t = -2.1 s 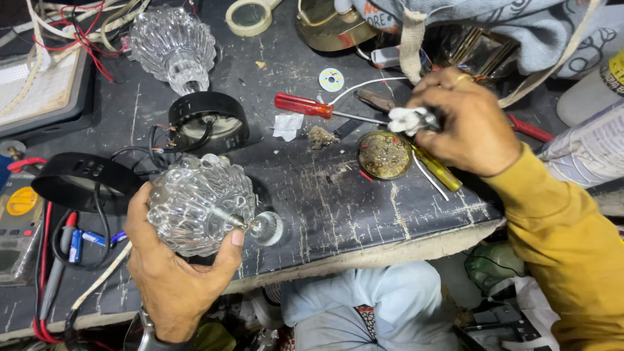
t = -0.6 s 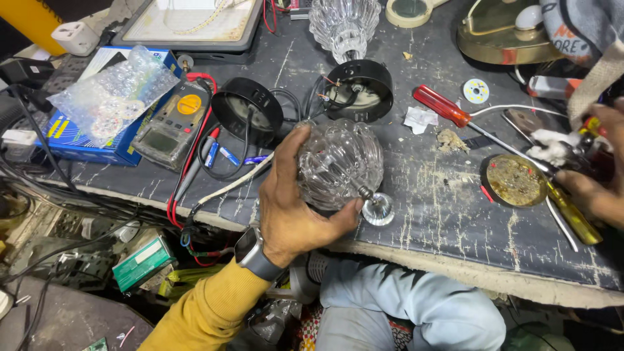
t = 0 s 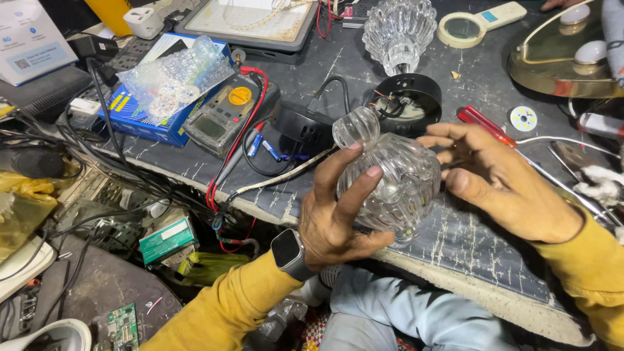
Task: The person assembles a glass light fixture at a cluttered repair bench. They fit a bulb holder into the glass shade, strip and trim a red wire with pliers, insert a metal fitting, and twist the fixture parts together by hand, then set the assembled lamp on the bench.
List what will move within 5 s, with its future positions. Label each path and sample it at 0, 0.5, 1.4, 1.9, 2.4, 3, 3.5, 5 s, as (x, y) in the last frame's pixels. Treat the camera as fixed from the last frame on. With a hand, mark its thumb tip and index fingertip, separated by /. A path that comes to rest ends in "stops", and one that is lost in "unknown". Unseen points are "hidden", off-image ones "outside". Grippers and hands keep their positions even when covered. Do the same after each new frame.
ribbed glass lamp shade with crystal knob: (390, 183) (407, 183) (370, 157) (370, 156) (378, 153) (377, 151) (365, 152) (147, 85)
black round lamp canopy with cable: (304, 132) (309, 127) (291, 115) (287, 113) (286, 112) (284, 112) (279, 116) (259, 88)
black round lamp canopy with loose wires: (406, 103) (406, 103) (406, 103) (406, 103) (406, 103) (406, 103) (406, 103) (431, 76)
left hand: (390, 232)/(373, 172) (401, 231)/(383, 189) (385, 196)/(333, 130) (392, 195)/(341, 129) (399, 205)/(344, 124) (392, 196)/(342, 123) (380, 195)/(332, 123) (6, 142)/(109, 80)
right hand: (449, 181)/(433, 130) (414, 248)/(406, 154) (416, 198)/(421, 169) (400, 202)/(405, 188) (407, 191)/(414, 186) (405, 192)/(414, 180) (396, 192)/(403, 177) (457, 62)/(453, 47)

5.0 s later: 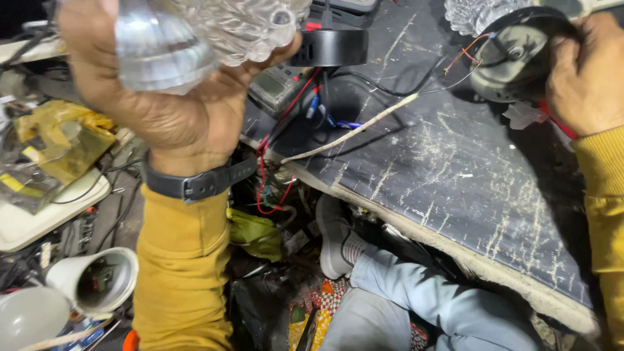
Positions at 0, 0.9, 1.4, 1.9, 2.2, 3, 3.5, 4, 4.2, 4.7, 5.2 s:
ribbed glass lamp shade with crystal knob: (234, 24) (205, 10) (214, 28) (231, 31) (242, 32) (261, 26) (300, 38) (421, 113) (450, 148) (465, 147) (441, 152)
black round lamp canopy with cable: (330, 47) (289, 60) (274, 66) (282, 67) (288, 68) (318, 79) (330, 76) (347, 70) (356, 67) (355, 74) (351, 72)
ribbed glass lamp shade: (478, 14) outside (448, 1) outside stops
black round lamp canopy with loose wires: (522, 56) (474, 49) (389, 69) (417, 75) stops
red-handled screwdriver: (559, 121) (559, 121) (559, 121) (576, 124) (586, 126) (603, 106) stops
crumpled white paper scrap: (524, 115) (524, 115) (524, 115) (524, 115) (524, 115) (527, 119) (606, 123) outside outside outside outside
dirty beige cotton wad: (574, 165) (574, 165) (574, 165) (574, 165) (574, 165) (573, 162) (573, 161) outside hidden hidden hidden
left hand: (104, 65)/(197, 14) (188, 42)/(196, 10) (204, 56)/(211, 28) unknown
right hand: (556, 42)/(554, 24) (505, 47)/(518, 23) (399, 80)/(415, 61) (506, 126)/(526, 113) (597, 147)/(623, 140) (526, 124)/(531, 96) (577, 169)/(594, 148) outside outside outside outside

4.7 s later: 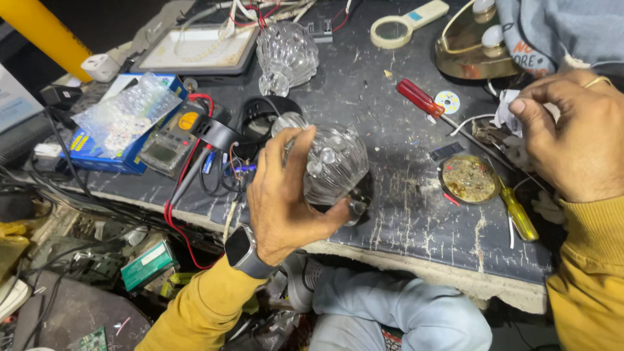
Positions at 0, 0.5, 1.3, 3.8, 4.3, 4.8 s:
ribbed glass lamp shade with crystal knob: (331, 164) (316, 172) (337, 169) (298, 158) stops
black round lamp canopy with cable: (215, 134) (214, 132) (215, 138) hidden (200, 136) (200, 136)
small driver module with red and white wires: (320, 32) (320, 32) (320, 32) hidden (354, 33) (387, 144)
left hand: (339, 199)/(311, 125) (327, 208)/(287, 140) (346, 212)/(300, 143) unknown
right hand: (514, 106)/(527, 105) (480, 124)/(503, 121) (453, 146)/(471, 139) (502, 66)/(495, 69) (513, 56)/(525, 40) (447, 158)/(444, 146)

